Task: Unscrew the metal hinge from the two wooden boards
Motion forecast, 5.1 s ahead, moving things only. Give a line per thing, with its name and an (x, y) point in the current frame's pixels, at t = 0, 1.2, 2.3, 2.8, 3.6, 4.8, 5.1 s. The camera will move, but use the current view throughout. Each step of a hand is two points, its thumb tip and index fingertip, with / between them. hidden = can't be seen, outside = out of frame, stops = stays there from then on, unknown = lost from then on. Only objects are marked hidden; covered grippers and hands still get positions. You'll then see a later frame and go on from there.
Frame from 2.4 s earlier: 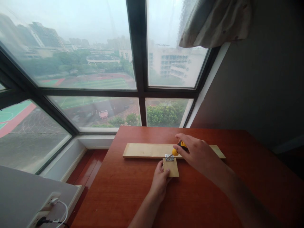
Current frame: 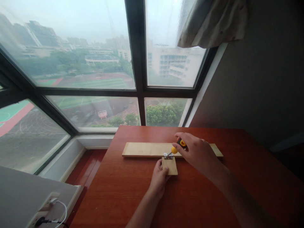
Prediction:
yellow and black screwdriver: (176, 149) (176, 149) (181, 155) (188, 161) (186, 164) (229, 153) (231, 157)
right hand: (177, 143)/(175, 136) (179, 148)/(174, 132) (168, 151)/(173, 154) (166, 156)/(168, 157) (169, 160)/(167, 159) (221, 151)/(221, 153) (226, 157)/(227, 158)

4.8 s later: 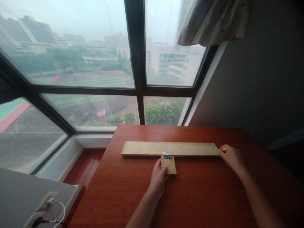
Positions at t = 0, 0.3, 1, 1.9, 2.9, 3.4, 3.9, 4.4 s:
yellow and black screwdriver: (227, 152) (229, 155) hidden (203, 161) (186, 148) (186, 150) (185, 149) (181, 150)
right hand: (219, 150)/(220, 151) (224, 155)/(225, 157) unknown

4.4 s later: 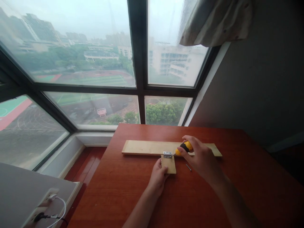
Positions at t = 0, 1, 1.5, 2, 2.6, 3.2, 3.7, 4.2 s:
yellow and black screwdriver: (181, 150) (184, 151) (187, 150) (186, 150) (187, 151) (187, 151) (186, 152) (184, 153)
right hand: (181, 148)/(182, 140) (185, 144)/(183, 137) (193, 145)/(190, 141) (191, 147)/(188, 141) (193, 145)/(189, 141) (192, 145)/(189, 143) (193, 151)/(188, 140) (194, 153)/(187, 141)

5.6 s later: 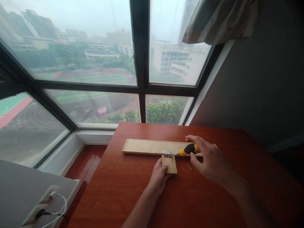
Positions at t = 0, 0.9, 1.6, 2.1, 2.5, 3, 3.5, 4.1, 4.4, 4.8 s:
yellow and black screwdriver: (184, 151) (184, 151) (184, 149) (185, 148) (185, 148) (185, 149) (185, 147) (184, 148) (184, 147) (183, 144)
right hand: (193, 152)/(186, 139) (188, 148)/(186, 141) (189, 145)/(186, 138) (189, 144)/(187, 137) (190, 144)/(188, 137) (189, 145)/(187, 138) (188, 141)/(187, 136) (188, 143)/(186, 138) (187, 143)/(186, 138) (182, 136)/(186, 132)

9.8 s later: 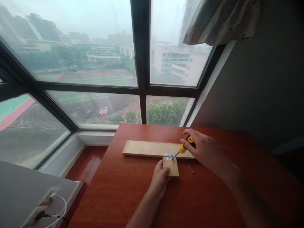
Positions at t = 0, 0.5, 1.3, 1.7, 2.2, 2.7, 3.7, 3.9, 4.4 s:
right hand: (185, 141)/(184, 137) (186, 142)/(185, 139) (185, 141)/(184, 134) (184, 141)/(183, 131) (184, 142)/(183, 134) stops

